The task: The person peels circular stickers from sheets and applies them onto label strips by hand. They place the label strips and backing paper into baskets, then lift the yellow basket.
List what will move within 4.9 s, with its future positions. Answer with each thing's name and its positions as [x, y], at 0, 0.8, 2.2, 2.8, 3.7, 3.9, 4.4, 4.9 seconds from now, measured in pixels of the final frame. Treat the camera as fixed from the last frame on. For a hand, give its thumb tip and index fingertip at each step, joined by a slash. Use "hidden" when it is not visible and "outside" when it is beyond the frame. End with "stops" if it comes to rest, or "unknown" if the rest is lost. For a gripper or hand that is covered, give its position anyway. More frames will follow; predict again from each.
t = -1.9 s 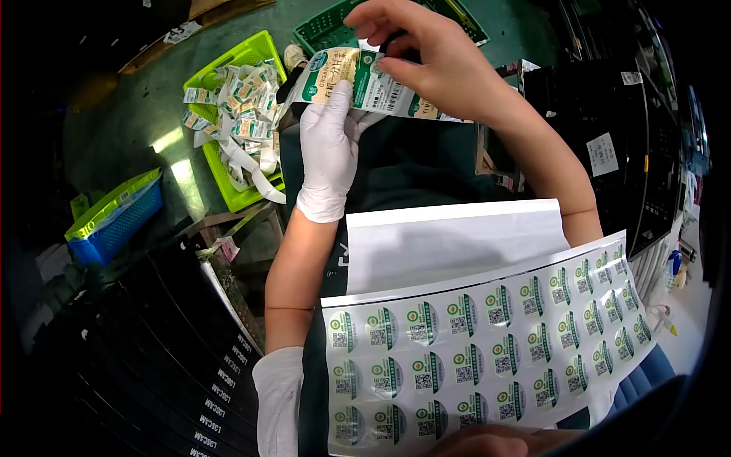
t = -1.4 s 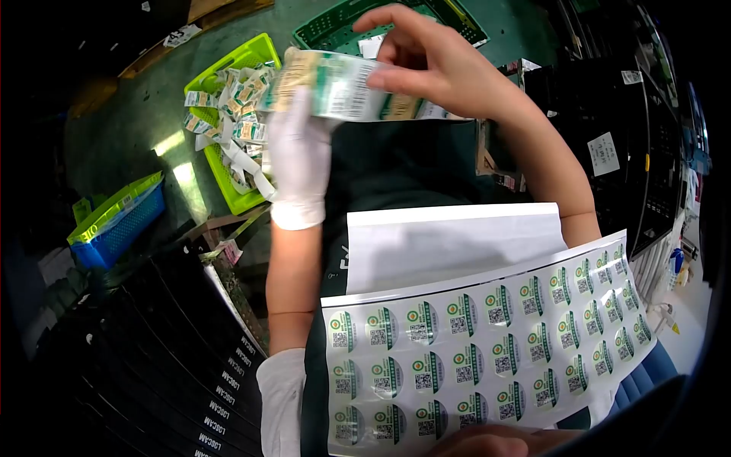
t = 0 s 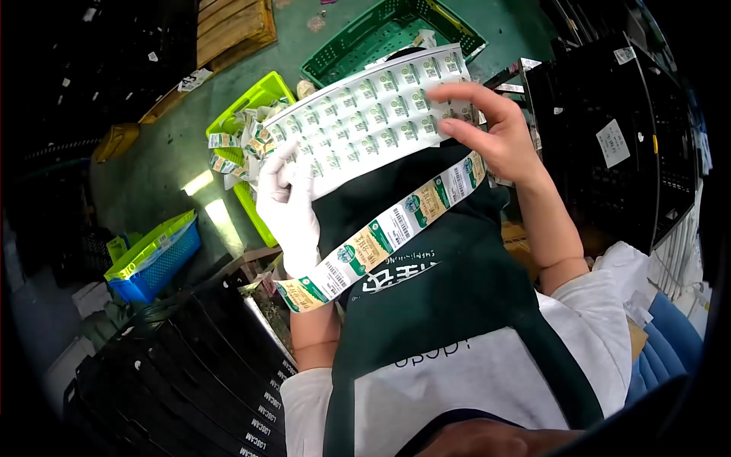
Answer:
long printed label strip: [388, 232] [389, 228] [352, 248] [371, 231] [323, 225] [317, 186] [296, 182] [269, 185]
white sheet of round stickers: [363, 118] [365, 108] [375, 181] [343, 171] [384, 368] stops
bunch of round green stickers: hidden hidden [369, 143] [419, 67] [384, 160] [391, 134] [389, 124] [388, 133]
left hand: [317, 166]/[291, 143] [323, 177]/[294, 132] [283, 151]/[281, 146] [255, 160]/[252, 159] [215, 123]/[204, 98] [259, 106]/[230, 80] [253, 183]/[230, 135] [201, 206]/[202, 178]
right hand: [446, 124]/[435, 92] [462, 115]/[452, 81] [373, 153]/[404, 131] [438, 112]/[413, 65] [413, 202]/[393, 164] [413, 181]/[396, 144] [405, 171]/[394, 135] [403, 182]/[392, 144]

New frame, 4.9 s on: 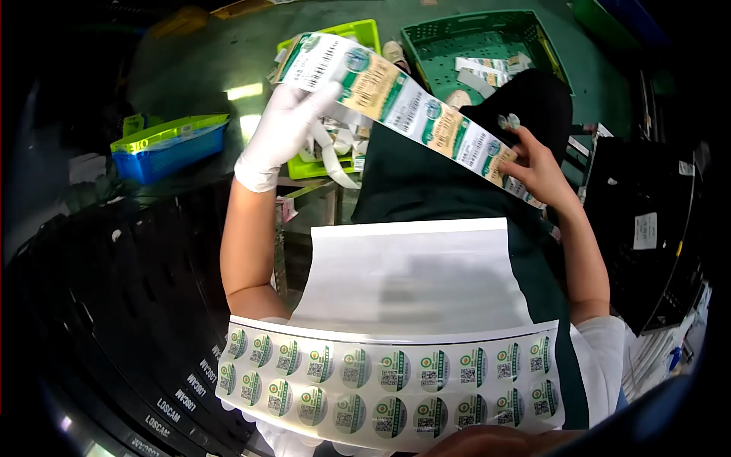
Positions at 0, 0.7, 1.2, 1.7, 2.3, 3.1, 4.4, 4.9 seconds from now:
long printed label strip: [400, 105] [440, 107] [453, 113] [461, 107] [465, 110] [470, 106] [482, 98] [487, 100]
bunch of round green stickers: [509, 121] [455, 93] hidden hidden hidden hidden hidden hidden
left hand: [337, 85]/[342, 61] [409, 96]/[409, 74] [416, 98]/[413, 76] [449, 109]/[448, 91] [441, 93]/[451, 87] [458, 99]/[459, 83] [461, 94]/[472, 87] [460, 94]/[464, 75]
right hand: [503, 167]/[506, 132] [458, 105]/[475, 116] [468, 74]/[498, 82] [439, 73]/[449, 77] [485, 103]/[491, 101] [504, 64]/[508, 54] [528, 97]/[517, 71] [514, 68]/[509, 44]

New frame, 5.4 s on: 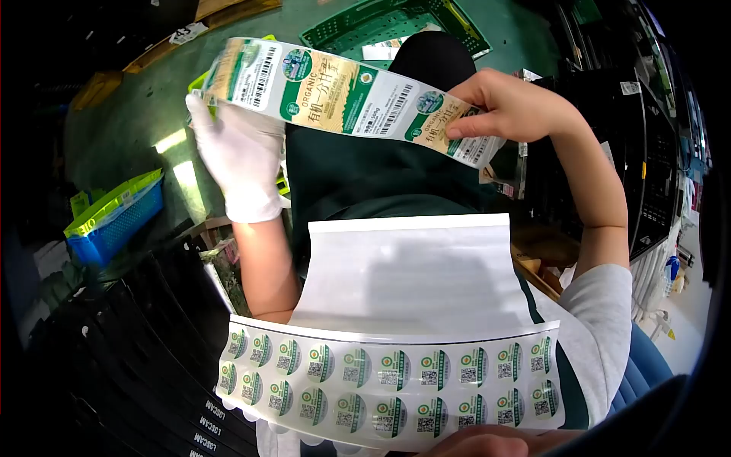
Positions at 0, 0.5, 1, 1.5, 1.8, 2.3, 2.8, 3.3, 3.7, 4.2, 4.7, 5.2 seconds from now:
long printed label strip: [360, 99] [371, 114] [361, 112] [359, 110] [335, 93] [266, 222] [285, 245] [294, 238] [321, 220] [337, 211] [296, 189] [302, 168]
white sheet of round stickers: [397, 334] [397, 334] [397, 334] [397, 334] [397, 334] [397, 137] [386, 150] [410, 159] [404, 170] [386, 156] [463, 316] [447, 341]
bunch of round green stickers: hidden hidden hidden hidden hidden [311, 101] [376, 105] [357, 102] [416, 41] [408, 49] [465, 34] [406, 119]
left hand: [198, 98]/[239, 59] [322, 106]/[335, 86] [334, 97]/[344, 78] [329, 100]/[339, 81] [259, 158]/[216, 79] [154, 257]/[211, 91] [342, 115]/[344, 107] [360, 122]/[361, 125] [357, 135]/[358, 136] [334, 124]/[335, 123] [381, 394]/[404, 405] [239, 52]/[248, 39]
right hand: [451, 139]/[440, 127] [430, 105]/[411, 80] [373, 82]/[327, 38] [363, 86]/[341, 43] [441, 112]/[389, 76] [515, 86]/[500, 72] [445, 117]/[422, 59] [360, 113]/[386, 89] [406, 27]/[421, 50] [428, 126]/[401, 70] [488, 101]/[462, 29] [425, 176]/[410, 133]

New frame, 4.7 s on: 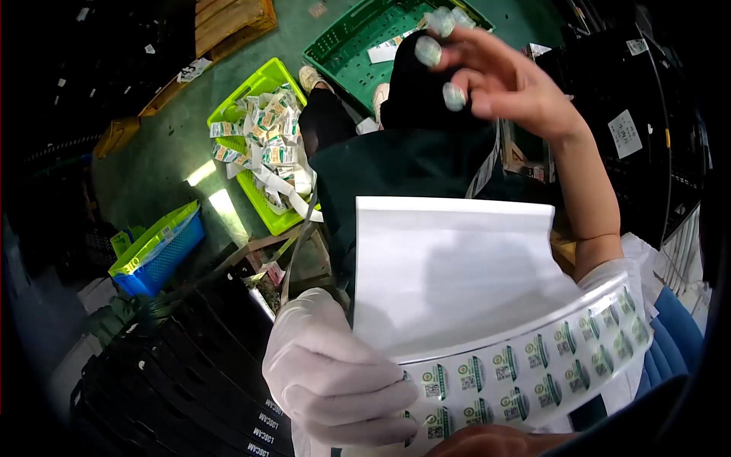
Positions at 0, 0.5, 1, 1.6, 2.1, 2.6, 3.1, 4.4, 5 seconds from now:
long printed label strip: [299, 240] [318, 198] [347, 147] [341, 146] [352, 145] [354, 125] [336, 126] [339, 143] [350, 142]
white sheet of round stickers: [474, 326] [452, 352] stops
bunch of round green stickers: [440, 40] [406, 135] [384, 85] [344, 129] [347, 102] hidden hidden hidden hidden
left hand: [383, 403]/[402, 413] [236, 100]/[242, 85] [343, 179]/[331, 121] [306, 146]/[306, 125] [295, 143]/[300, 121] [317, 128]/[322, 105] [293, 139]/[299, 104] [353, 138]/[351, 117] [367, 147]/[357, 117]
right hand: [477, 107]/[437, 34] [433, 189]/[414, 146] [400, 139]/[388, 101] [357, 138]/[369, 129] [341, 120]/[376, 98] [333, 67]/[360, 58] [368, 109]/[368, 92] [349, 123]/[358, 109] [352, 130]/[367, 111]

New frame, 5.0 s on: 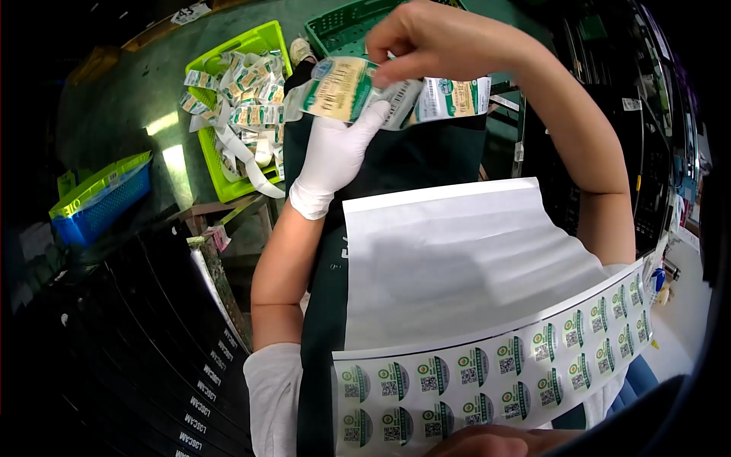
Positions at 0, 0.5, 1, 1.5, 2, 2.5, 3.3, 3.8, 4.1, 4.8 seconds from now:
long printed label strip: [371, 96] [396, 72] [382, 72] [383, 78] [379, 69] [392, 70] [408, 73] [403, 69] [402, 74] [415, 120]
left hand: [386, 107]/[380, 78] [345, 69]/[352, 50] [360, 75]/[366, 53] [362, 79]/[367, 60] [391, 79]/[399, 57] [342, 59]/[360, 44] [407, 75]/[411, 52] [366, 58]/[374, 41] [365, 61]/[376, 45] [206, 82]/[225, 61]
right hand: [386, 80]/[403, 70] [446, 43]/[434, 15] [438, 53]/[423, 26] [378, 7]/outside [400, 21]/[392, 1] [441, 52]/[404, 34] [416, 15]/[423, 18] [442, 48]/[407, 5] [437, 39]/outside [558, 227]/[545, 206]

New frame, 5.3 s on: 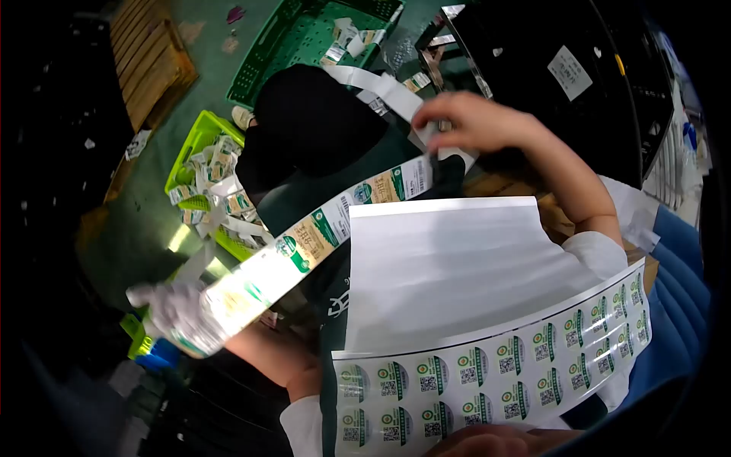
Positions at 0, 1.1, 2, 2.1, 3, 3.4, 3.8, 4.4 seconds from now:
long printed label strip: [318, 234] [335, 248] [336, 247] [334, 251] [298, 296] [297, 285] [283, 311] [329, 262]
white sheet of round stickers: [474, 329] [244, 192] [278, 170] [278, 177] [307, 216] [303, 209] [299, 221] [399, 340]
bunch of round green stickers: hidden hidden hidden hidden [314, 188] [307, 120] [315, 38] [297, 205]
left hand: [144, 325]/[129, 288] [208, 265]/[179, 252] [236, 259]/[193, 233] [243, 254]/[197, 229] [213, 249]/[212, 247] [207, 241]/[208, 237] [192, 278]/[191, 274] [174, 343]/[140, 332]
right hand: [432, 144]/[421, 125] [304, 186]/[304, 176] [350, 138]/[301, 94] [346, 139]/[298, 97] [330, 180]/[329, 133] [283, 107]/[322, 105] [353, 74]/outside [368, 264]/[309, 211]

